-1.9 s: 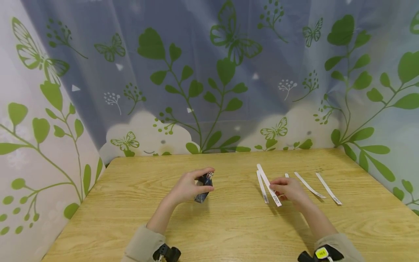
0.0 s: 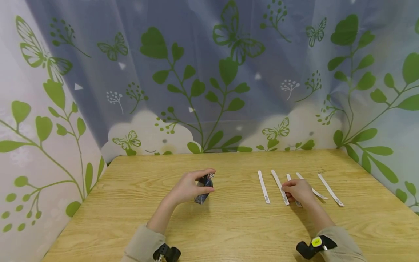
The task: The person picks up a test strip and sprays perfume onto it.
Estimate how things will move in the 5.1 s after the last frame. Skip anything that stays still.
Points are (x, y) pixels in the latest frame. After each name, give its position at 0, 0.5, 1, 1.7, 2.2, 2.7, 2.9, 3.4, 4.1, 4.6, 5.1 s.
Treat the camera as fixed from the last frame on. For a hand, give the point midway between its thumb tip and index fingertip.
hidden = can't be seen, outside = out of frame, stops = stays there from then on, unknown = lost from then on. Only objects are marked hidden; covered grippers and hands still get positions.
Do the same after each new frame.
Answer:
right hand: (278, 186) (278, 185) (282, 184) (272, 174) (263, 180) (261, 184) stops

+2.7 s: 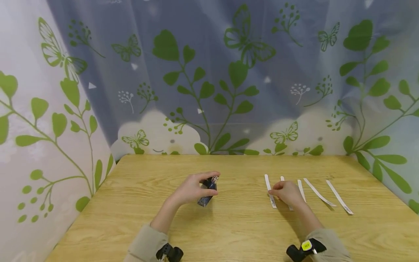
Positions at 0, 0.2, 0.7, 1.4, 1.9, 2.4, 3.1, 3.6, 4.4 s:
white paper test strip: (270, 191) (270, 191) (270, 191) (266, 191) (268, 191) (274, 192) (269, 190) (263, 191) (245, 196)
right hand: (267, 188) (267, 189) (268, 190) (268, 191) (268, 190) (270, 188) (266, 186) (259, 187) (243, 192)

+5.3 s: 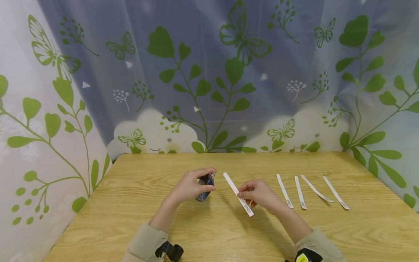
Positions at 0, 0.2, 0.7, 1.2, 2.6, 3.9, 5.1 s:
dark blue perfume bottle: (205, 187) (206, 187) (206, 188) (205, 189) (206, 189) (205, 184) (189, 182)
white paper test strip: (238, 194) (239, 194) (239, 194) (239, 194) (239, 194) (241, 194) (261, 183)
left hand: (217, 177) (217, 177) (218, 177) (217, 177) (218, 178) (215, 173) (194, 171)
right hand: (236, 192) (237, 192) (236, 191) (237, 192) (237, 191) (239, 191) (257, 180)

